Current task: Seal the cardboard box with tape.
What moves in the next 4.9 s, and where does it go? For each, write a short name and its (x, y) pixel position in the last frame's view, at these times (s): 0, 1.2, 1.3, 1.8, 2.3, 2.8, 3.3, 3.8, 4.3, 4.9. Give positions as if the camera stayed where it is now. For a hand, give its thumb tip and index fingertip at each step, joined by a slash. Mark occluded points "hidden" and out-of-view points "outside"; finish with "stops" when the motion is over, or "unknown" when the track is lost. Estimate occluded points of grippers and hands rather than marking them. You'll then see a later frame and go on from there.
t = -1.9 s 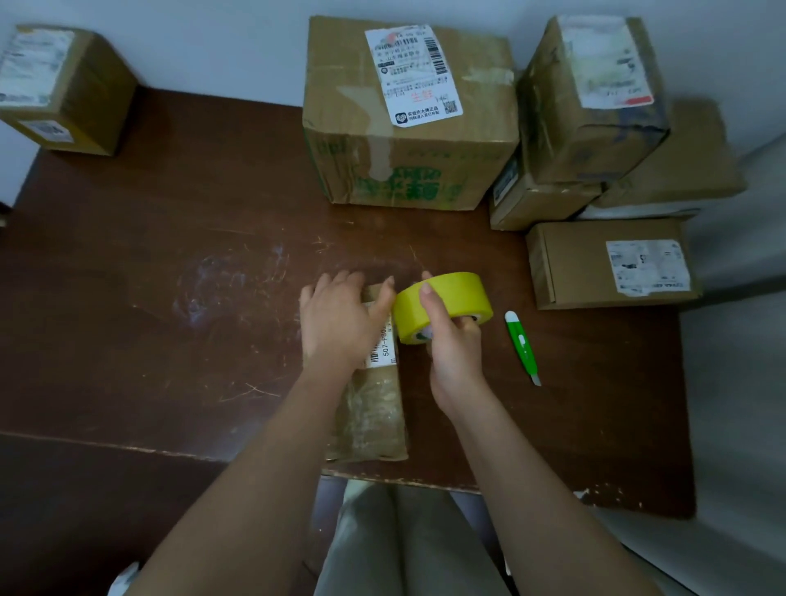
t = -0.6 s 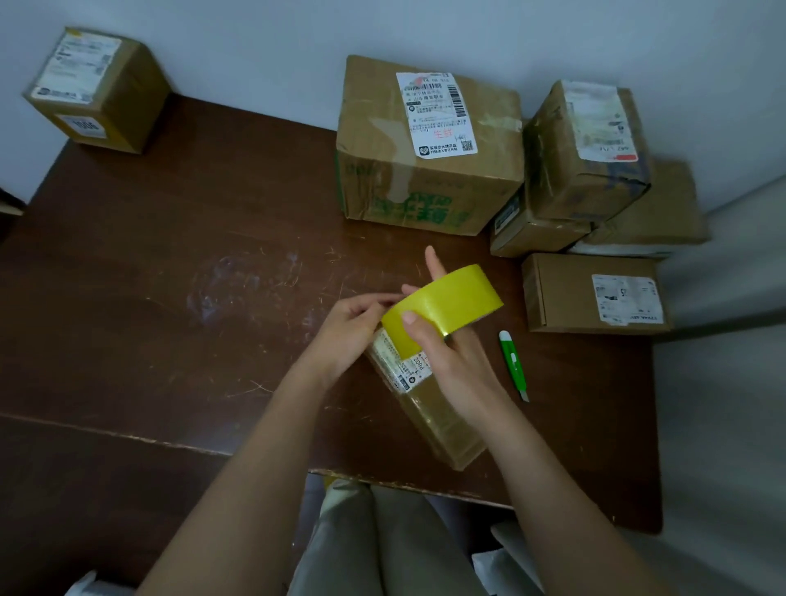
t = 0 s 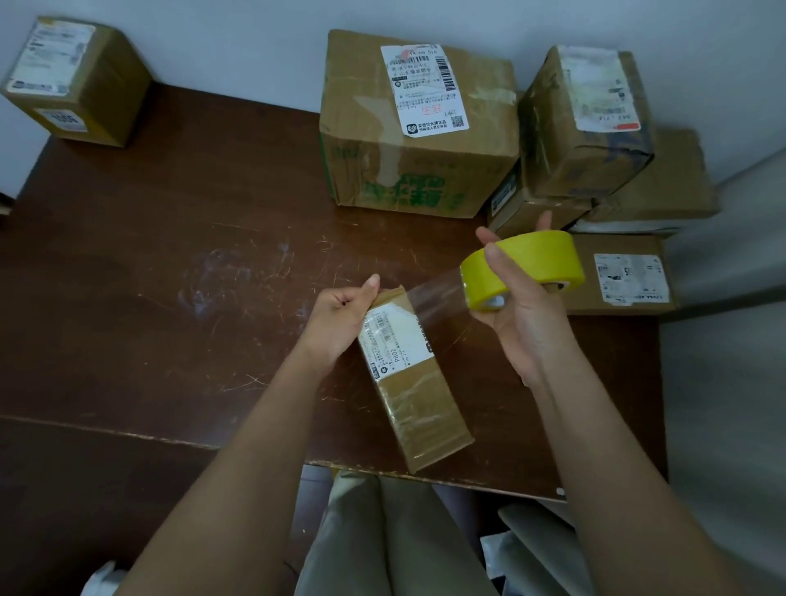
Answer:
small oblong taped cardboard box: (411, 379) (415, 378) (416, 380) (424, 392) (408, 379) (384, 380) (390, 372) (396, 373) stops
yellow tape roll: (522, 268) (475, 296) (475, 297) (479, 304) (450, 311) (427, 304) (514, 300) (515, 307) (505, 308) (483, 307)
left hand: (377, 276)/(386, 318) (381, 282)/(393, 317) (381, 285)/(393, 303) (412, 283)/(383, 289) (365, 297)/(376, 283) (399, 348)/(339, 299) (388, 344)/(340, 294) (379, 334)/(347, 294) (385, 334)/(349, 292) (379, 328)/(346, 289)
right hand: (482, 253)/(544, 211) (415, 307)/(492, 251) (416, 307)/(492, 253) (422, 306)/(493, 260) (415, 299)/(471, 251) (386, 281)/(467, 248) (446, 299)/(539, 247) (450, 311)/(536, 255) (443, 318)/(518, 261) (429, 316)/(485, 262)

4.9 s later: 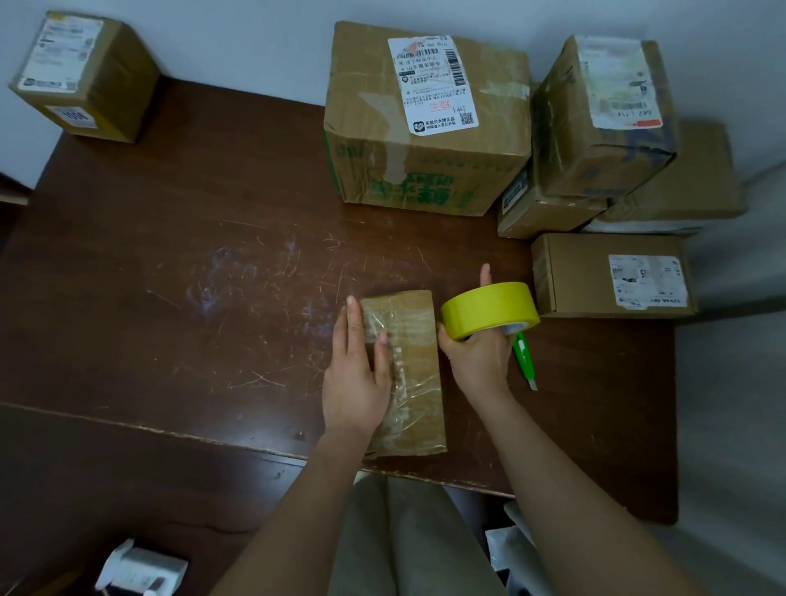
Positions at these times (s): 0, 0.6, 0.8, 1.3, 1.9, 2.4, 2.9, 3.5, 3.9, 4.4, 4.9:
small oblong taped cardboard box: (399, 374) (434, 376) (431, 379) (390, 385) (371, 385) (404, 385) (416, 394) (465, 390) (470, 400) stops
yellow tape roll: (490, 311) (530, 312) (505, 304) (435, 305) (518, 288) (489, 283) (454, 285) (474, 284) (450, 268) (443, 276) (438, 273)
green utility knife: (524, 359) (524, 359) (524, 359) (524, 359) (524, 359) (524, 359) (524, 359) (530, 349) (533, 343) (536, 337) (557, 299)
left hand: (383, 331)/(350, 290) (412, 295)/(385, 283) (400, 290)/(373, 285) (369, 286)/(381, 283) (367, 290)/(362, 293) (377, 284)/(370, 292) (371, 299)/(359, 287) (439, 329)/(419, 285) (433, 311)/(437, 291) (433, 312)/(436, 294) (426, 310)/(433, 293)
right hand: (435, 319)/(494, 264) (466, 293)/(536, 246) (442, 292)/(494, 241) (388, 292)/(457, 234) (436, 292)/(546, 233) (441, 264)/(455, 251) (442, 257)/(435, 252) (478, 257)/(462, 251) (475, 272)/(483, 317) (511, 339)/(534, 335) (523, 297)/(530, 296)

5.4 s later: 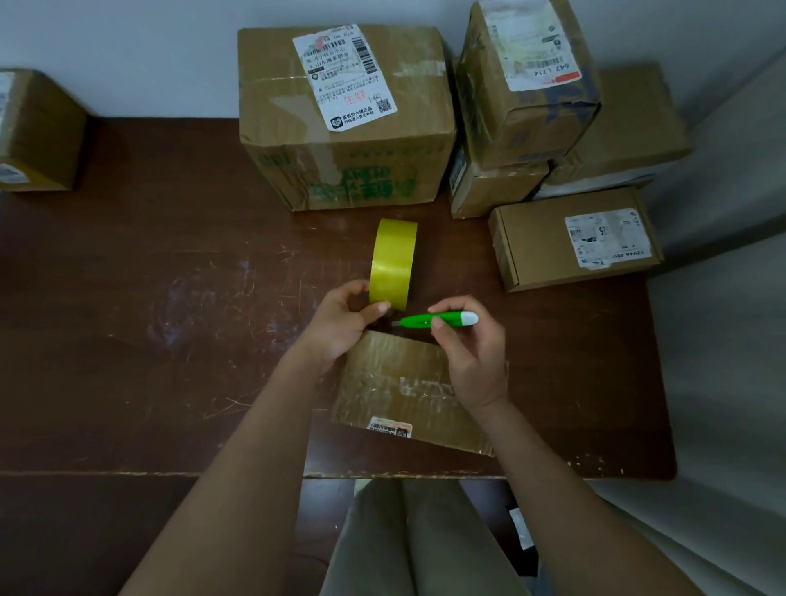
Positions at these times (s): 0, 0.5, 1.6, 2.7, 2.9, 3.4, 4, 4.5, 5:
yellow tape roll: (393, 264) (393, 267) (395, 265) (434, 243) (442, 241) (478, 222) (595, 277) (657, 314) (737, 328)
green utility knife: (436, 321) (415, 324) (457, 247) stops
left hand: (386, 302)/(391, 291) (382, 306)/(389, 290) (387, 310)/(392, 295) (391, 298)/(396, 310) (405, 305)/(403, 296) (430, 274)/(436, 279) (486, 299)/(498, 307) (536, 306)/(522, 313) (522, 310)/(517, 318)
right hand: (434, 316)/(429, 314) (413, 328)/(405, 321) (414, 271)/(402, 288) (418, 275)/(416, 261) (428, 271)/(430, 255) (462, 250)/(459, 237) (558, 269)/(553, 260) (608, 297)/(599, 274) (612, 319)/(668, 297)

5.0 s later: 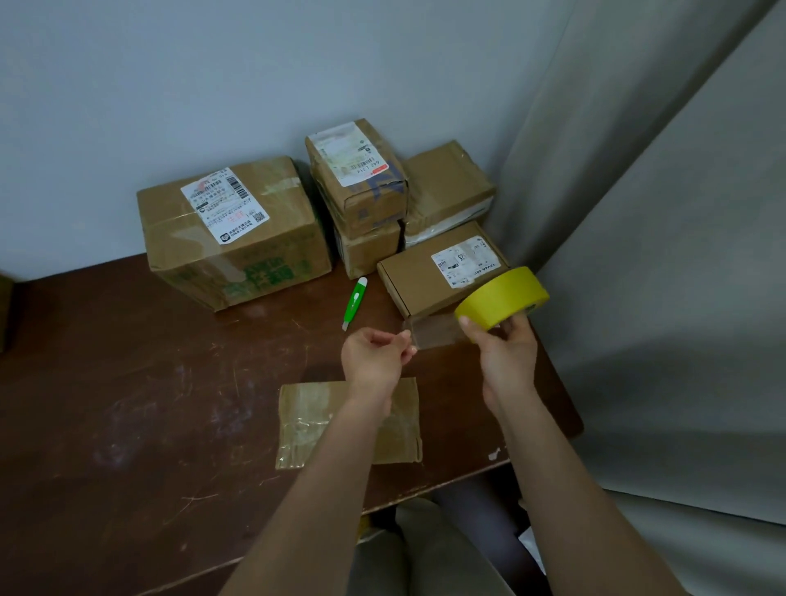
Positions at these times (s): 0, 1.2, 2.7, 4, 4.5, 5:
small oblong taped cardboard box: (349, 423) (349, 423) (310, 381) (317, 395) (309, 402) (309, 414)
yellow tape roll: (501, 299) (504, 328) (517, 323) stops
left hand: (402, 332)/(397, 339) (444, 356)/(433, 363) (211, 374)/(228, 378) (272, 355)/(260, 366) (267, 362)/(252, 395) (268, 379)/(250, 382)
right hand: (461, 318)/(487, 291) (477, 353)/(482, 356) (380, 327)/(379, 330) (356, 353)/(363, 346) (365, 380)/(368, 375) (367, 359)/(375, 360)

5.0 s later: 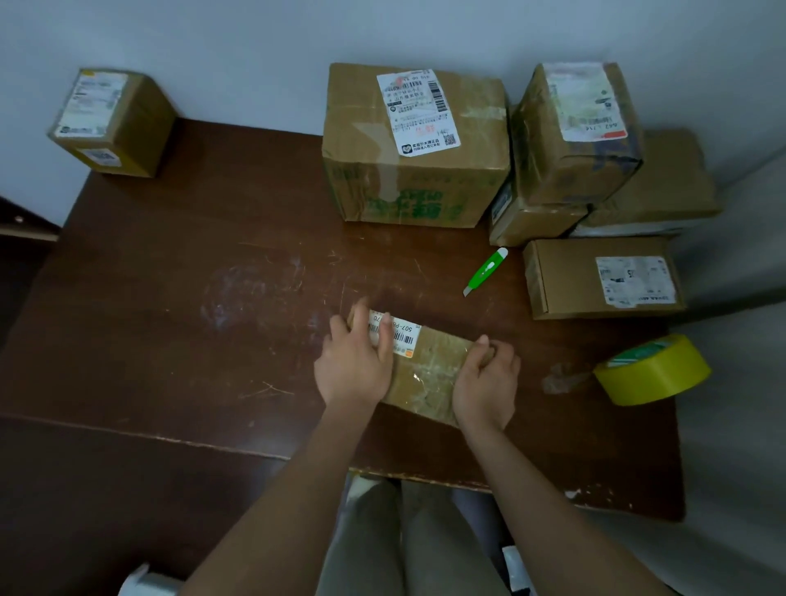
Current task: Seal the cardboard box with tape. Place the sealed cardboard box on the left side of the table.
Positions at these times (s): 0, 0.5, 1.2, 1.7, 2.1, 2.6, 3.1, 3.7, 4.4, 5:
small oblong taped cardboard box: (418, 369) (417, 369) (402, 354) (369, 336) (287, 298) (223, 175) (200, 145) (175, 145) (185, 150) (185, 150)
left hand: (387, 315)/(363, 307) (367, 291)/(356, 309) (340, 317)/(333, 320) (305, 309)/(303, 314) (181, 242)/(214, 258) (48, 151)/(49, 150) (114, 150)/(121, 138) (88, 149)/(113, 138) (258, 177)/(271, 154) (515, 319)/(536, 285)
right hand: (487, 338)/(487, 341) (489, 337)/(482, 346) (467, 347)/(464, 331) (429, 317)/(434, 294) (335, 252)/(327, 257) (246, 187)/(251, 202) (207, 165)/(213, 177) (169, 186)/(202, 182) (340, 278)/(332, 260) (618, 526)/(617, 488)

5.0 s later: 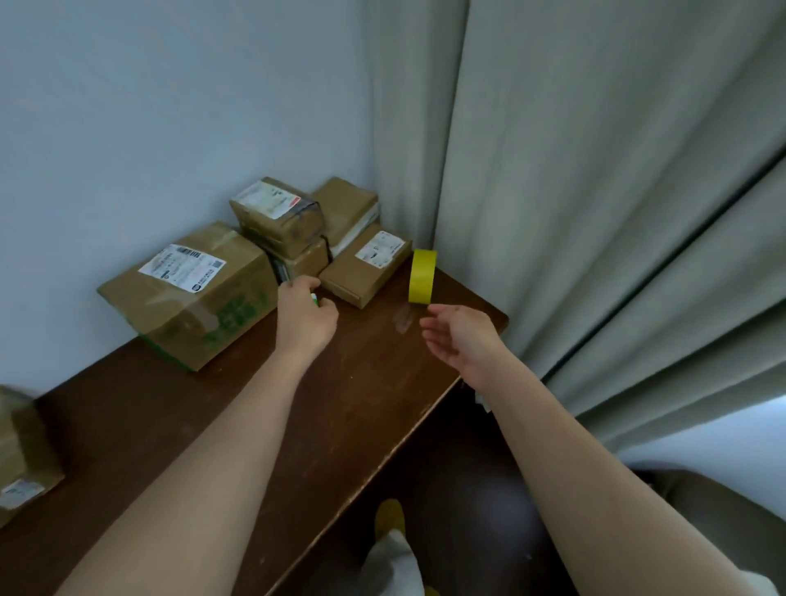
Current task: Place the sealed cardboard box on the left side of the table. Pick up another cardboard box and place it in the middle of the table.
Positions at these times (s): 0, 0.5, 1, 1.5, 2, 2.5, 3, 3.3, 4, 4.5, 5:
large cardboard box with green print: (190, 295) (190, 295) (201, 298) (260, 373) (294, 393) (303, 388) (301, 386) (246, 358) (214, 395) (192, 364) (214, 364)
left hand: (323, 294)/(319, 275) (182, 255)/(130, 270) (174, 300)/(132, 331) (177, 419)/(211, 422) (237, 411)/(266, 434) (199, 400)/(228, 432) (197, 402)/(227, 438) (129, 400)/(190, 414) (53, 417)/(135, 431) (83, 446)/(85, 394) (135, 375)/(114, 380)
right hand: (440, 321)/(425, 310) (354, 245)/(342, 243) (253, 261)/(258, 250) (307, 282)/(310, 306) (318, 332)/(340, 334) (311, 288)/(327, 325) (319, 302)/(325, 316) (303, 276)/(303, 300) (250, 285)/(257, 324) (226, 317)/(239, 327) (253, 326)/(268, 308)

